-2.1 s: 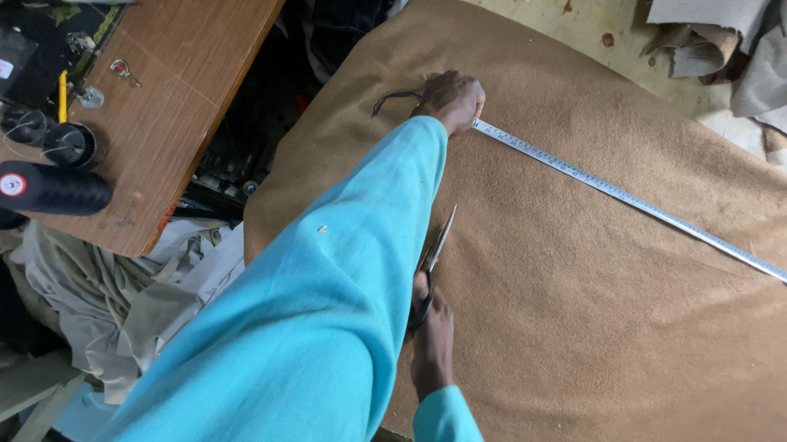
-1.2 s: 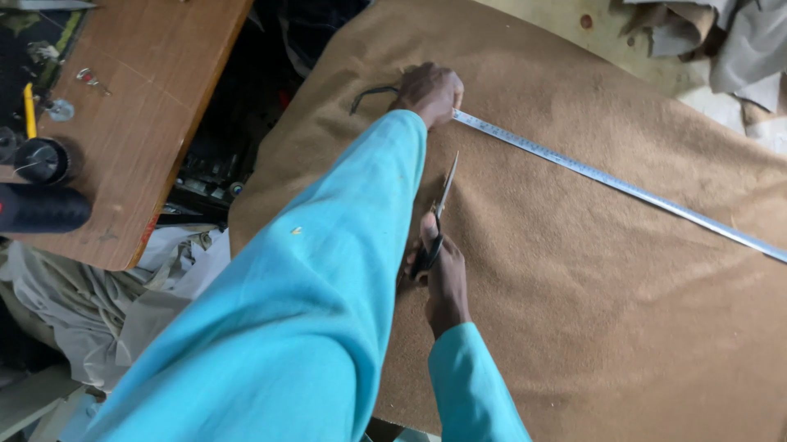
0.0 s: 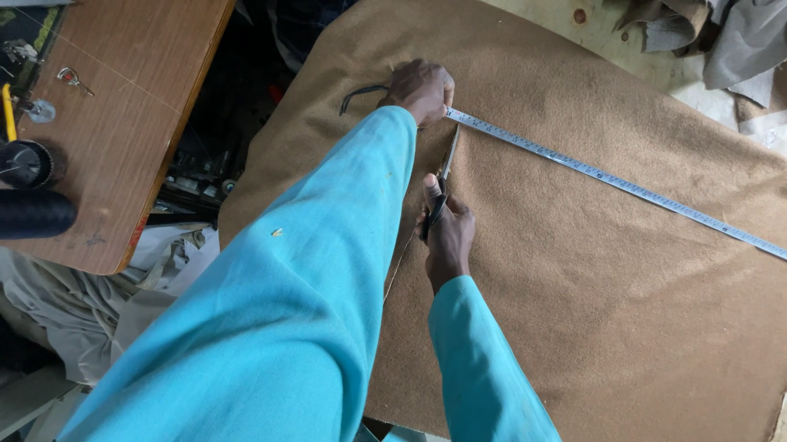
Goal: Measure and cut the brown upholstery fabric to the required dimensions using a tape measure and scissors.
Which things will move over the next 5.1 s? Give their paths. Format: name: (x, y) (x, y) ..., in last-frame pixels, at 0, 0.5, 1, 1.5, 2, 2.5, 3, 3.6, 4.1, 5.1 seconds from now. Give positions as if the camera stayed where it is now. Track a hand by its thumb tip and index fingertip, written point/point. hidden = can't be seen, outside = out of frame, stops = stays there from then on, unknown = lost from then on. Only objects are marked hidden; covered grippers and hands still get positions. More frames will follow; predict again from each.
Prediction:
yellow tape measure: (430, 106) (419, 121) (402, 102) (423, 65) (425, 62) (454, 44) (453, 43) (454, 45) (440, 56) (447, 49)
black-handled scissors: (443, 183) (449, 170) (447, 168) (449, 166) (448, 165) (450, 170) (460, 138) (466, 122) (471, 100) (487, 61)
left hand: (434, 107)/(449, 112) (449, 108)/(451, 103) (436, 102)/(437, 100) (457, 62)/(457, 61) (457, 59)/(455, 55) (467, 43)/(465, 50) (467, 45)/(467, 47) (469, 44)/(467, 47) (474, 21)/(472, 27) outside/(463, 0)
right hand: (427, 177)/(428, 208) (436, 163)/(434, 197) (433, 168)/(430, 192) (432, 167)/(430, 192) (429, 169)/(433, 196) (433, 170)/(427, 200) (448, 130)/(432, 170) (451, 115)/(442, 151) (458, 86)/(447, 127) (481, 47)/(464, 92)

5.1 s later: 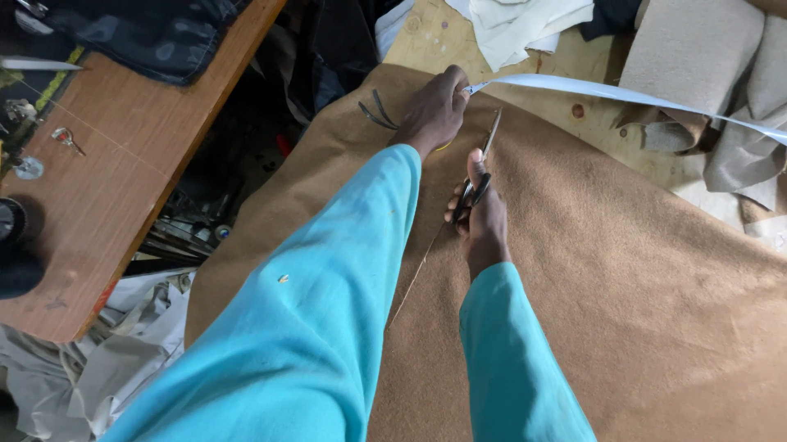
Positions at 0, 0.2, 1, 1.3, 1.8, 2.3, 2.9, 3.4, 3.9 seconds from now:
yellow tape measure: (444, 140) (444, 129) (438, 118) (441, 125) (443, 126) (444, 127) (442, 129) (435, 125) (339, 283)
black-handled scissors: (481, 163) (482, 169) (481, 169) (480, 166) (484, 163) (483, 159) (492, 140) (449, 364) outside
left hand: (463, 90)/(462, 98) (468, 88)/(468, 89) (465, 87)/(461, 79) (467, 80)/(463, 82) (468, 81)/(465, 83) (468, 81)/(465, 86) (466, 83)/(464, 86) (459, 84)/(455, 84) (371, 240)/(365, 254)
right hand: (474, 150)/(456, 189) (477, 159)/(458, 195) (475, 163)/(454, 197) (476, 154)/(452, 194) (480, 152)/(454, 191) (477, 146)/(457, 184) (480, 125)/(478, 157) (447, 380)/(445, 380) outside

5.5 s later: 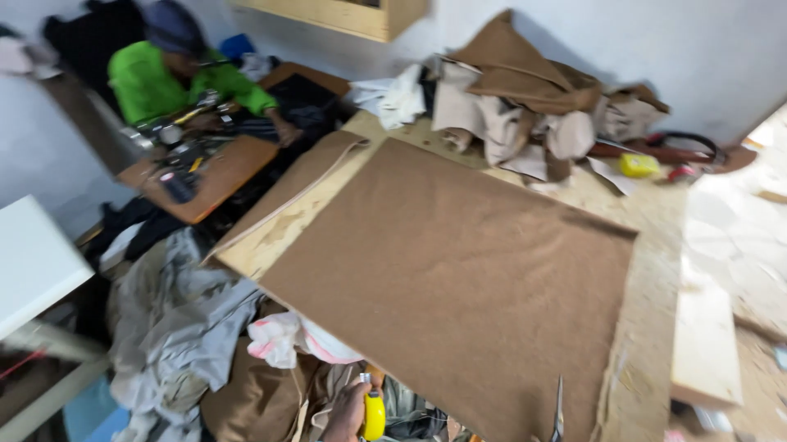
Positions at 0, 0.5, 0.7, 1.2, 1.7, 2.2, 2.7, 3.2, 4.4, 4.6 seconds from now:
yellow tape measure: (374, 415) outside outside outside outside (558, 433) (566, 431) (601, 440) outside outside
black-handled scissors: hidden hidden hidden (549, 410) (555, 382) (558, 395) (586, 412) (620, 416) (600, 400) (598, 385)
left hand: (371, 382)/(380, 387) outside unknown

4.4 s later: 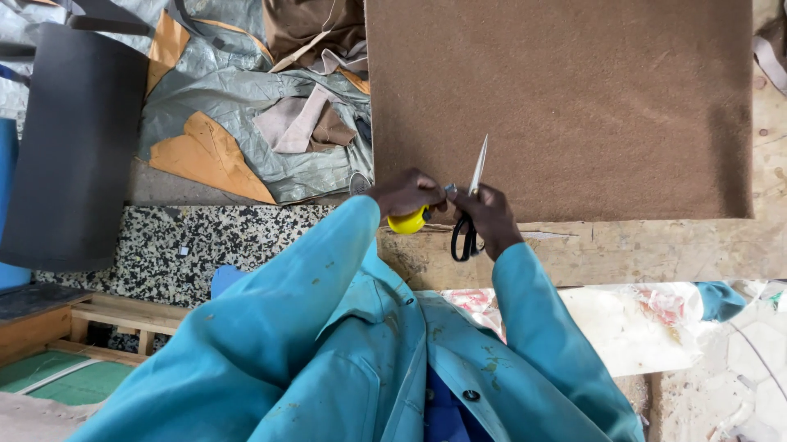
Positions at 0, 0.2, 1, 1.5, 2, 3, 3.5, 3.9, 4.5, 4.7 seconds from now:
yellow tape measure: (408, 219) (392, 233) (358, 232) (357, 234) (357, 238) (357, 233) (359, 229) (359, 238) (354, 239) (352, 237)
black-handled scissors: (471, 203) (490, 209) (579, 208) (589, 210) (584, 216) (602, 232) (605, 230) (606, 224) (605, 269) (593, 284)
left hand: (444, 196)/(443, 209) (419, 216)/(417, 217) (379, 215)/(378, 213) (378, 217)/(375, 215) (376, 215)/(373, 219) (366, 212)/(369, 221) (364, 215)/(366, 223) (369, 214)/(375, 216) (372, 217)/(369, 212) (371, 216)/(369, 210)
right hand: (449, 189)/(455, 200) (472, 199)/(475, 211) (565, 200)/(564, 208) (577, 201)/(577, 211) (569, 204)/(568, 213) (589, 259)/(608, 249) (589, 260)/(606, 251) (605, 259)/(605, 253) (603, 286)/(594, 292) (601, 301)/(583, 313)

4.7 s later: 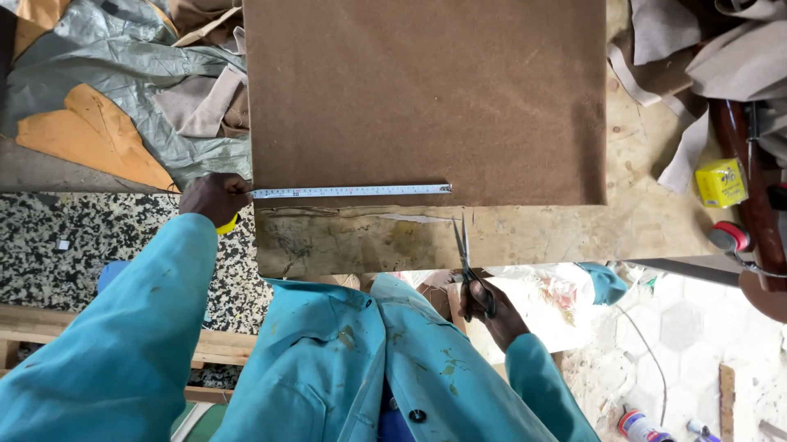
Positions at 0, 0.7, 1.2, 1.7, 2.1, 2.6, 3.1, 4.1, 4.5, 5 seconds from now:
black-handled scissors: (466, 266) (462, 262) (462, 260) (460, 262) (462, 259) (459, 248) (463, 244) stops
right hand: (470, 282)/(459, 294) (463, 270)/(453, 286) (461, 271)/(454, 285) (461, 272)/(454, 287) (460, 270)/(454, 285) (458, 258)/(450, 274) (457, 254)/(454, 270) (454, 243)/(455, 267) stops

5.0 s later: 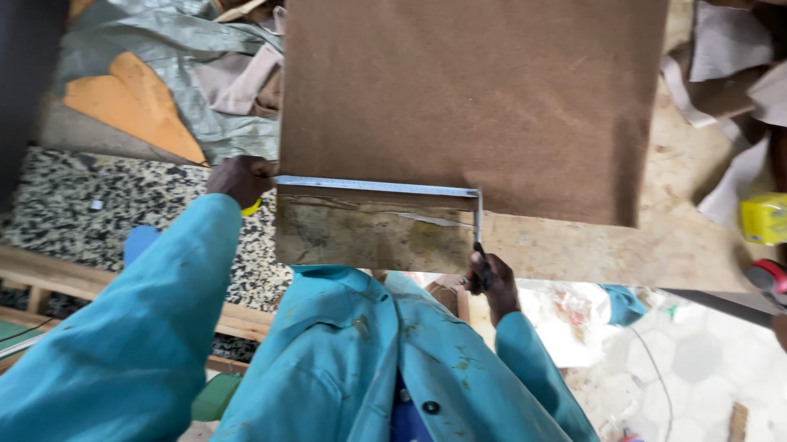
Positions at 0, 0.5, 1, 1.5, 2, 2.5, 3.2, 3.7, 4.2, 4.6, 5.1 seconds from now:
yellow tape measure: (251, 205) (250, 203) (251, 204) (247, 204) (342, 191) (408, 200) (460, 117) (460, 117) (460, 117) (460, 117) hidden
black-handled scissors: (478, 243) (479, 240) (480, 229) (478, 230) (518, 282) (587, 133) (522, 148) (522, 148) (522, 148) (522, 148) hidden
left hand: (273, 182)/(271, 177) (273, 183)/(273, 178) (274, 182)/(273, 178) (274, 181)/(272, 175) (375, 172)/(368, 170) (425, 166)/(421, 167) (542, 102)/(551, 76) (643, 105)/(673, 54) (633, 20)/outside outside outside
right hand: (469, 250)/(466, 269) (470, 248)/(471, 268) (469, 234)/(469, 253) (464, 239)/(470, 253) (511, 294)/(511, 302) (568, 140)/(605, 151) (597, 102)/(643, 95) (594, 104)/(636, 87) (605, 51)/(645, 29) outside outside

